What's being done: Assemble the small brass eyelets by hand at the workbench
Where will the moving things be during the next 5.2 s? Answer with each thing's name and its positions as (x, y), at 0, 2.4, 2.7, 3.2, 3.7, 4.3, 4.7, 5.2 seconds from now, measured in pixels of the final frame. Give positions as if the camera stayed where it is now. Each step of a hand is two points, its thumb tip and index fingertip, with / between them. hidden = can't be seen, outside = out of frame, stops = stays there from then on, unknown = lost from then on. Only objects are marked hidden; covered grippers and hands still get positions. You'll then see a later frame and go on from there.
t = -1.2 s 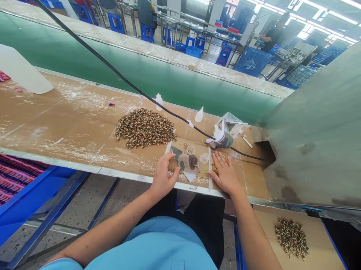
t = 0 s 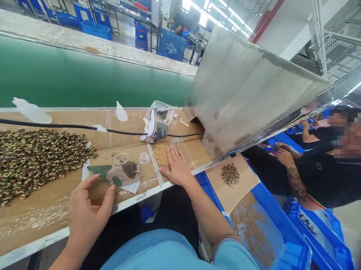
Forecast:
small brass eyelet cap: hidden hidden hidden hidden hidden (62, 195) (108, 194) (127, 185)
left hand: (110, 187)/(101, 176) (64, 181)/(53, 160) (43, 177)/(31, 159) (50, 212)/(49, 212) (54, 200)/(61, 201) (60, 198)/(62, 194) (104, 198)/(110, 194) (127, 188)/(129, 188)
right hand: (155, 168)/(164, 150) (172, 157)/(176, 151) (173, 157)/(177, 151) (173, 157)/(176, 151) (171, 157)/(175, 155) (165, 165)/(166, 166) stops

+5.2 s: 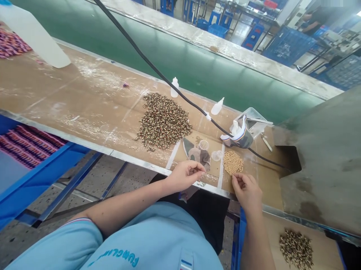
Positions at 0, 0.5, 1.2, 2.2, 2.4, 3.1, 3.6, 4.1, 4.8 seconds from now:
tiny tan insert: (234, 175) (212, 173) (208, 172) (207, 174) (208, 173) (210, 175) (209, 174) (210, 173) hidden
left hand: (204, 174)/(205, 174) (213, 175)/(212, 177) (207, 174)/(206, 173) (206, 177)/(206, 179) (205, 177)/(208, 178) (209, 177)/(208, 177) (210, 175)/(208, 177) (211, 174)/(209, 175) (206, 176)/(210, 179)
right hand: (234, 176)/(232, 177) (213, 175)/(211, 176) (211, 176)/(207, 172) (209, 177)/(208, 177) (210, 176)/(208, 176) (212, 177)/(209, 176) (212, 177)/(208, 176) (212, 175)/(209, 175) (212, 176)/(210, 178)

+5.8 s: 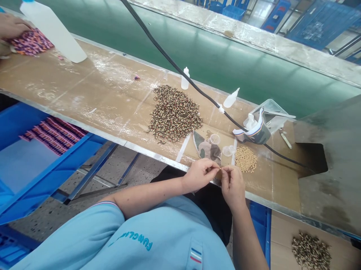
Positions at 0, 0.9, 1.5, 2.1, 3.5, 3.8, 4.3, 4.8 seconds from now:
small brass eyelet cap: (220, 169) (225, 167) (231, 163) (236, 158) (233, 149) (233, 148) (234, 148) (218, 162)
small brass eyelet cap: hidden hidden (163, 140) (216, 162) (215, 161) (214, 160) (215, 159) (211, 159)
left hand: (216, 169)/(220, 171) (151, 141)/(156, 143) (161, 140)/(164, 143) (219, 162)/(215, 161) (218, 163)/(215, 162) (217, 161)/(213, 159) (217, 160)/(216, 159) (213, 160)/(210, 158)
right hand: (224, 170)/(221, 172) (224, 169)/(225, 168) (231, 164)/(230, 167) (238, 159)/(236, 162) (236, 149)/(236, 153) (237, 149)/(237, 153) (237, 148)/(236, 152) (221, 163)/(220, 166)

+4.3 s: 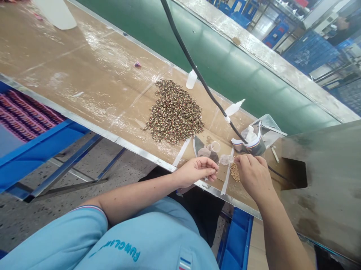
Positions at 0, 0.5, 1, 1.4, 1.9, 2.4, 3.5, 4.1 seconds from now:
small brass eyelet cap: (234, 159) (220, 173) (215, 173) (214, 173) (214, 174) (215, 175) stops
small brass eyelet cap: (217, 170) (214, 170) (212, 174) (212, 175) stops
left hand: (220, 171)/(217, 169) (217, 171)/(212, 167) (216, 173)/(212, 169) (216, 174)/(211, 170) (217, 175)/(211, 170) (219, 174)/(212, 171) (217, 178)/(211, 176) (216, 179)/(212, 177)
right hand: (238, 160)/(236, 164) (223, 175)/(222, 178) (219, 174)/(217, 178) (218, 174)/(215, 177) (217, 175)/(215, 178) (219, 176)/(217, 178) (217, 181)/(215, 179) (217, 181)/(216, 180)

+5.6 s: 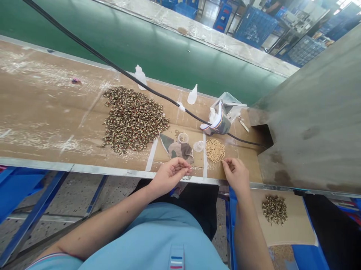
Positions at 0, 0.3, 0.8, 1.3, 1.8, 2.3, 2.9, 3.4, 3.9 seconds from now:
tiny tan insert: hidden hidden hidden (222, 159) (222, 159) (218, 159) (190, 166) stops
right hand: (223, 160)/(222, 162) (222, 159)/(221, 162) (222, 159)/(221, 162) (222, 158)/(221, 161) (221, 158)/(221, 161) (218, 160)/(218, 162) (193, 168)/(190, 167) stops

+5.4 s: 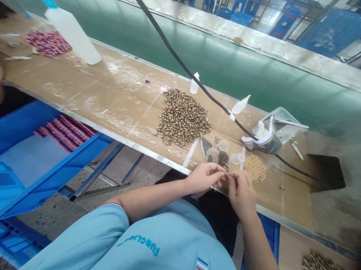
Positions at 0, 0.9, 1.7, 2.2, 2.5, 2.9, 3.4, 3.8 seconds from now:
small brass eyelet cap: (226, 174) (246, 170) (250, 161) (246, 159) (245, 158) (245, 158) (245, 158) (241, 163)
small brass eyelet cap: hidden (188, 143) (226, 169) (224, 168) (224, 168) (224, 168) (224, 169) (222, 166)
left hand: (227, 174)/(226, 175) (187, 144)/(188, 146) (226, 170)/(225, 170) (227, 170)/(223, 169) (226, 170)/(223, 169) (226, 170)/(222, 169) (227, 171)/(223, 169) (225, 167)/(221, 165)
right hand: (230, 177)/(228, 177) (247, 170)/(244, 171) (251, 163)/(250, 165) (249, 160)/(248, 164) (248, 160)/(248, 163) (248, 160)/(247, 163) (248, 160)/(246, 163) (243, 164)/(242, 166)

